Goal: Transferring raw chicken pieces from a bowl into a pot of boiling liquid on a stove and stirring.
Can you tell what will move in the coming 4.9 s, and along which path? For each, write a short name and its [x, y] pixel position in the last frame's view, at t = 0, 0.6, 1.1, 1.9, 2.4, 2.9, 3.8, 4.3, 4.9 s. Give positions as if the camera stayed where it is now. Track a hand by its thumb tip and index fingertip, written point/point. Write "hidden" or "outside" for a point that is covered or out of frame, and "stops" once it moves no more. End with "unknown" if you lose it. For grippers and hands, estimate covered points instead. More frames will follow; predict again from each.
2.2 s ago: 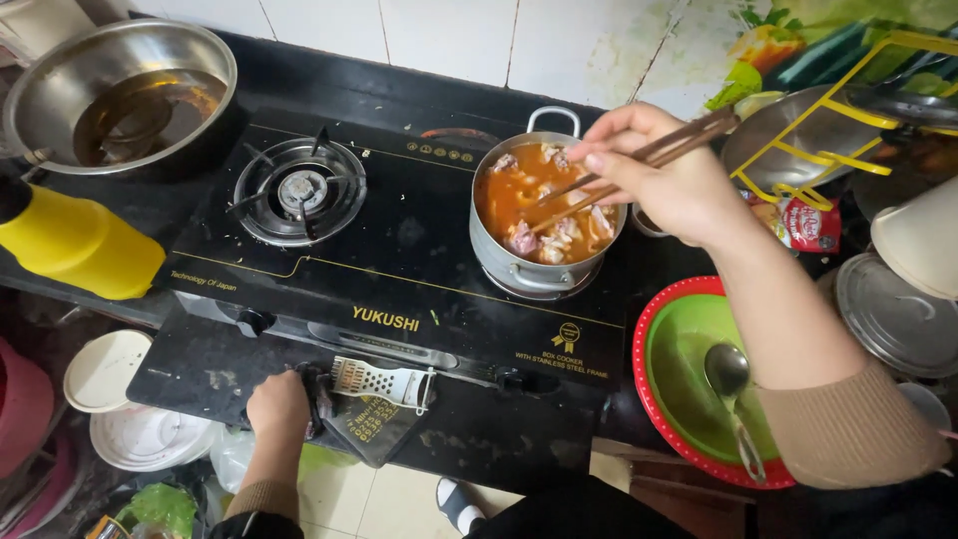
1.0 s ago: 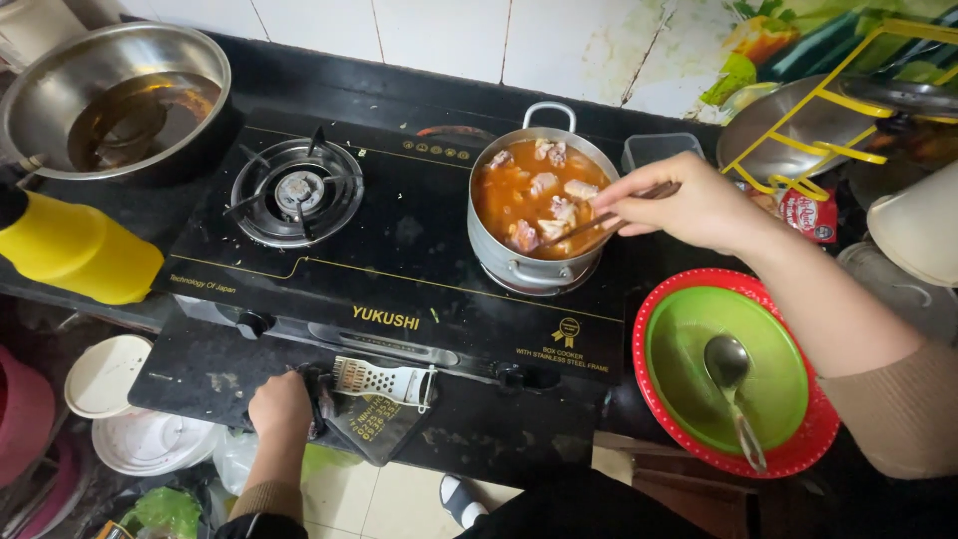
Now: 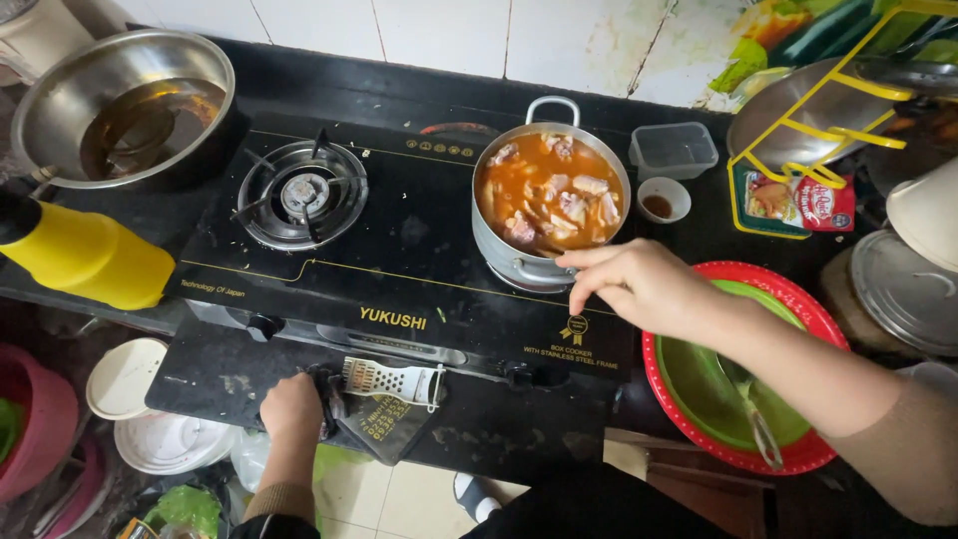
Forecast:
pair of wooden chopsticks: [569, 265] [580, 263] [662, 212] [561, 264] [594, 257] [688, 175] [653, 175] [671, 194] [726, 198]
left hand: [297, 396]/[306, 401] [298, 397]/[305, 402] [296, 393]/[305, 399] [296, 396]/[305, 400] [293, 395]/[303, 396] [292, 396]/[303, 398] [294, 393]/[302, 396] [294, 399]/[301, 398] [314, 356]/[292, 367]
right hand: [602, 287]/[573, 314] [610, 320]/[594, 334] [674, 201]/[662, 207] [574, 308]/[551, 321] [621, 298]/[600, 312] [694, 164]/[677, 169] [676, 133]/[624, 155] [671, 178]/[651, 180] [730, 172]/[715, 154]

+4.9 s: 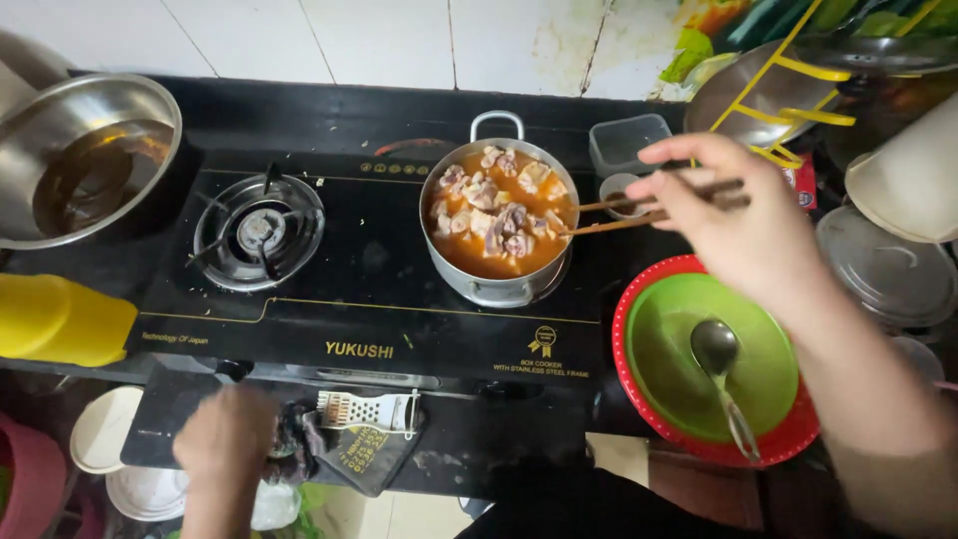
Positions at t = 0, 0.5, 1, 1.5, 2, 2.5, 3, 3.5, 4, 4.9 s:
pair of wooden chopsticks: [656, 207] [668, 311] [703, 322] [710, 300] [648, 239] [586, 247] [555, 198] [584, 187] [569, 218] [580, 206]
left hand: [280, 393]/[260, 406] [530, 177]/[529, 174] [524, 165]/[518, 169] [511, 147]/[505, 167] [226, 356]/[216, 349] [282, 460]/[252, 449] [275, 458]/[273, 450] [273, 453]/[272, 446] [273, 450]/[272, 443] [275, 448]/[271, 438]
right hand: [655, 181]/[641, 162] [688, 329]/[682, 305] [730, 350]/[718, 336] [742, 315]/[738, 300] [651, 253]/[663, 230] [593, 253]/[596, 236] [559, 208]/[565, 181] [586, 178]/[575, 162] [572, 223]/[553, 216] [571, 205]/[556, 208]

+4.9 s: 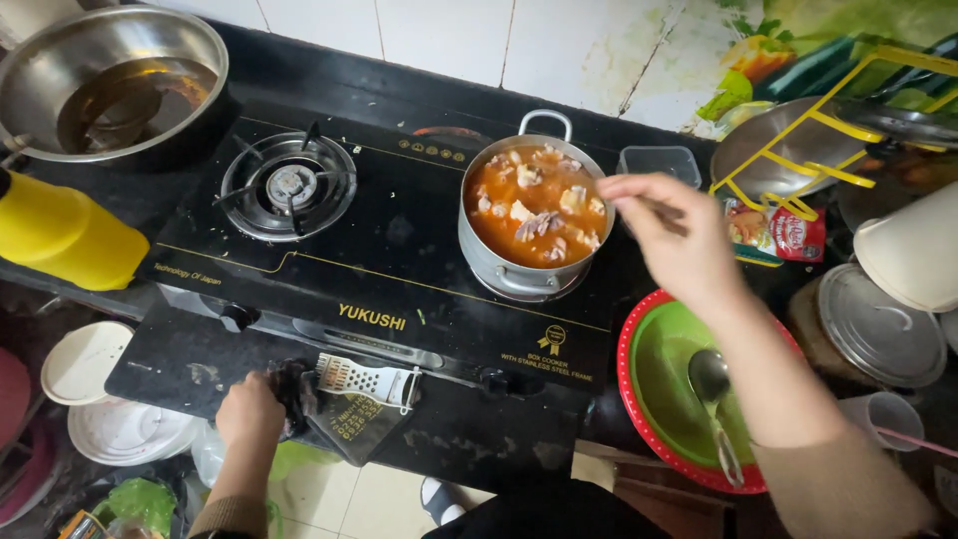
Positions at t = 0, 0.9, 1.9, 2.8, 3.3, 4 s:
pair of wooden chopsticks: [632, 201] [623, 255] [652, 241] [658, 273] [661, 267] [708, 257]
dark rag: [293, 392] [291, 392] [294, 391] [295, 392] [294, 392] [275, 399]
left hand: [265, 402]/[262, 392] [267, 402]/[263, 392] [266, 401]/[264, 389] [265, 399]/[264, 390] [266, 398]/[264, 391] [251, 415]/[229, 394]
right hand: [623, 199]/[608, 199] [652, 254]/[634, 242] [711, 221]/[713, 216] [698, 262]/[689, 239] [691, 253]/[676, 234] [748, 246]/[743, 222]

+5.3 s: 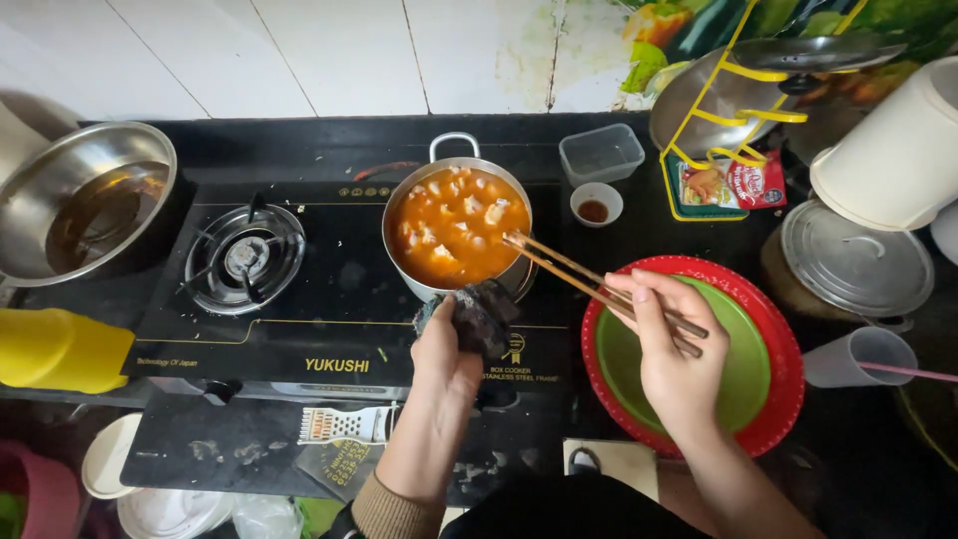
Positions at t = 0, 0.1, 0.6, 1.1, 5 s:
pair of wooden chopsticks: [606, 293] [613, 287] [621, 279] [490, 261] hidden
dark rag: [476, 317] [479, 316] [500, 308] [367, 437] hidden
small white cup of chili sauce: [596, 205] [596, 205] [596, 205] [596, 205] outside
left hand: [452, 285]/[450, 314] [456, 287]/[455, 315] [475, 284]/[480, 304] [345, 432]/[344, 409] unknown
right hand: [636, 287]/[630, 272] [644, 283]/[639, 268] [655, 273]/[650, 259] [515, 357]/[495, 349] outside

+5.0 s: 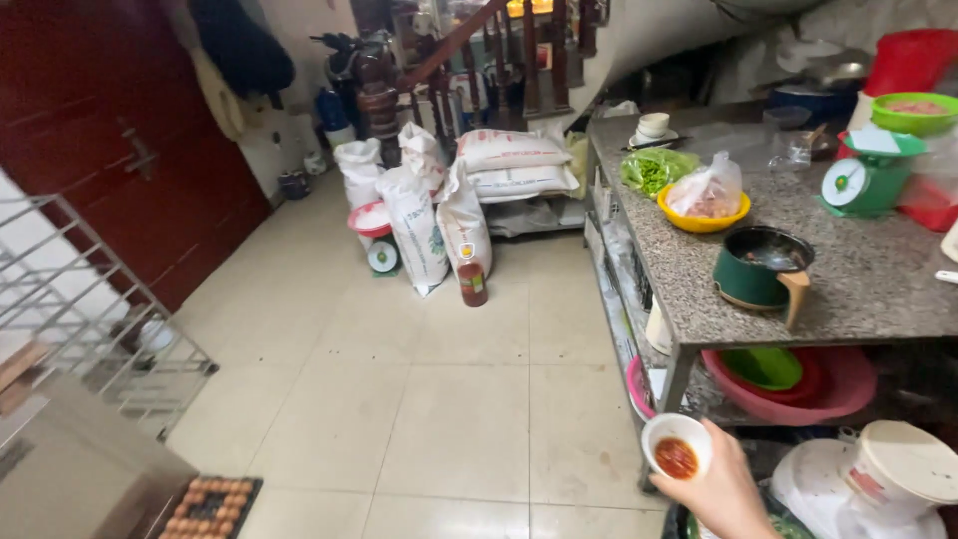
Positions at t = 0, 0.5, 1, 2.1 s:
small white cup of chili sauce: [677, 448] [556, 290] [591, 223] [649, 136]
right hand: [653, 482]/[707, 423] [543, 319]/[585, 277] [571, 235]/[615, 211] [629, 132]/[666, 128]

